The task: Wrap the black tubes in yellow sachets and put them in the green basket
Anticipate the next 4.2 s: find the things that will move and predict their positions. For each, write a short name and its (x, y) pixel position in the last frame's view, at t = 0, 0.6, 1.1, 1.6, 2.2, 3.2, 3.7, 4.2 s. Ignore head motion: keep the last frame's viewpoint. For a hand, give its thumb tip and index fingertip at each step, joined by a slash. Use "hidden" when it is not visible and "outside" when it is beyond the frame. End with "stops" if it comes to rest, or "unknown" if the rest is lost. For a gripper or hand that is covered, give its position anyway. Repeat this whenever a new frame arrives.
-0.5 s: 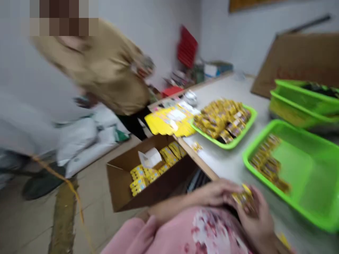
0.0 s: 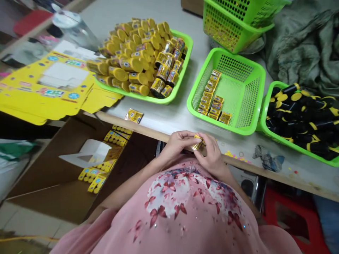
tube wrapped in yellow sachet: (198, 143) (234, 107) (219, 94) (222, 93) stops
small blue-grey rag: (269, 159) (269, 159) (269, 159) (269, 159) (262, 159) (277, 160) stops
left hand: (203, 142)/(200, 139) (191, 135)/(188, 127) (185, 129)/(184, 126) (184, 131)/(184, 127) (243, 161)/(256, 161) (195, 135)/(194, 134) (210, 140)/(209, 140) (211, 141)/(209, 143)
right hand: (196, 148)/(199, 134) (226, 113)/(224, 105) (220, 97)/(219, 95) (251, 97)/(248, 93) (267, 167)/(261, 159) (223, 147)/(221, 139) (215, 144)/(209, 137) (210, 142)/(207, 140)

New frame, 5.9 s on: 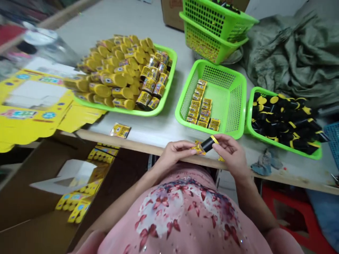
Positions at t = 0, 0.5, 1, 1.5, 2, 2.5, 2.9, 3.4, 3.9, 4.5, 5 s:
yellow printed sachet: (199, 148) (196, 148) (189, 145) (189, 145) (193, 146) (194, 155) (196, 146) (198, 152) (197, 152) (217, 123) (212, 92)
black tube with yellow cap: (209, 144) (205, 143) (200, 142) (200, 141) (196, 144) (196, 153) (198, 145) (199, 150) (198, 150) (217, 122) (212, 91)
left hand: (199, 152)/(199, 148) (198, 148)/(198, 144) (199, 151)/(195, 142) (200, 148)/(195, 141) (199, 147)/(197, 144) (198, 151)/(200, 151) (201, 150)/(197, 143) (200, 149)/(204, 152) (203, 152)/(200, 146) (187, 145)/(185, 136) (179, 140)/(178, 135)
right hand: (214, 145)/(214, 137) (209, 146)/(210, 138) (203, 143)/(206, 138) (201, 145)/(205, 139) (205, 146)/(199, 142) (201, 152)/(204, 140) (196, 154)/(207, 137) (196, 158)/(203, 141) (195, 158)/(200, 143) (216, 127)/(212, 119) (208, 97)/(207, 95)

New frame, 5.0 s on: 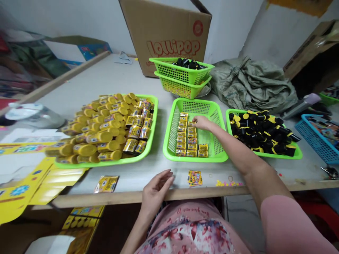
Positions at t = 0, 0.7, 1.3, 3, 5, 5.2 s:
black tube with yellow cap: hidden hidden hidden (243, 115) (195, 172) (194, 177)
left hand: (173, 178)/(170, 171) (176, 177)/(172, 171) (193, 179)/(190, 177) (189, 178)/(187, 177) (199, 177)/(196, 171) (198, 174)/(196, 171)
right hand: (192, 125)/(190, 124) (208, 153)/(207, 154) (199, 178)/(195, 178) (245, 113)/(248, 110) (185, 195)/(193, 165) (194, 182)/(196, 164)

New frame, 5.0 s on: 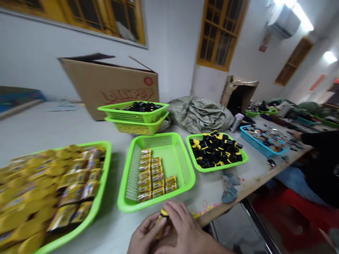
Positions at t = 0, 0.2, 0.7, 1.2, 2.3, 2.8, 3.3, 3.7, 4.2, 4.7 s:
small blue-grey rag: (230, 188) (230, 188) (230, 188) (230, 188) (230, 188) (230, 188) (230, 188) (230, 188) (230, 188) (205, 202)
yellow printed sachet: (162, 223) (164, 227) (168, 228) (168, 237) (168, 233) (165, 229) (163, 213) (172, 173) stops
black tube with yellow cap: (164, 217) (163, 224) (168, 226) (169, 233) (168, 231) (166, 227) (163, 213) (172, 173) stops
left hand: (166, 221)/(165, 215) (166, 218)/(165, 215) (168, 224)/(174, 222) (169, 231)/(174, 227) (168, 225)/(175, 222) (173, 224)/(170, 219) (160, 234)/(158, 215) (143, 233)/(142, 227) (152, 235)/(151, 230) (197, 220)/(198, 200)
right hand: outside/(160, 208) (166, 232)/(163, 206) (169, 240)/(170, 209) (177, 225)/(168, 218) (170, 247)/(170, 210) (170, 239)/(165, 215) (168, 209)/(159, 207) (172, 173)/(170, 172) (213, 168)/(215, 169) (213, 198)/(210, 202)

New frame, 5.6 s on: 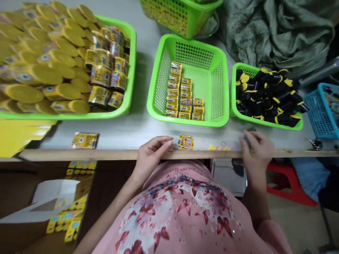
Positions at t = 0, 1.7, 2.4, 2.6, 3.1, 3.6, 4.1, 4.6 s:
yellow printed sachet: (186, 142) hidden hidden hidden (185, 145) (180, 147) (180, 144) (185, 149)
black tube with yellow cap: hidden (253, 60) (223, 130) (217, 134) (201, 146) (190, 143) (187, 142) (186, 148)
right hand: (239, 137)/(239, 132) (245, 60)/(249, 58) (217, 149)/(208, 122) unknown

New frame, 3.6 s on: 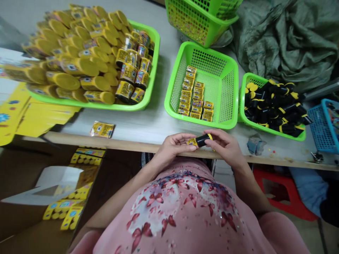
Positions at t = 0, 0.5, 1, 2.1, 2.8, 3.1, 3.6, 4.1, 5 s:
yellow printed sachet: (192, 143) (191, 141) (196, 146) (197, 146) (192, 143) (207, 111) (200, 79) stops
black tube with yellow cap: (203, 140) (200, 138) (198, 144) (198, 145) (192, 143) (207, 111) (200, 79) stops
left hand: (198, 148)/(197, 138) (201, 145)/(198, 137) (201, 142)/(201, 137) (201, 143)/(205, 144) (203, 148)/(202, 140) (185, 141)/(183, 131) (170, 134)/(169, 128) (172, 133)/(172, 129) (190, 141)/(189, 142)
right hand: (206, 142)/(203, 133) (202, 144)/(200, 128) (206, 144)/(199, 136) (197, 152)/(206, 133) (203, 152)/(193, 141) (210, 113)/(203, 103) (195, 76)/(198, 74) (198, 130)/(200, 134) (197, 142)/(189, 140)

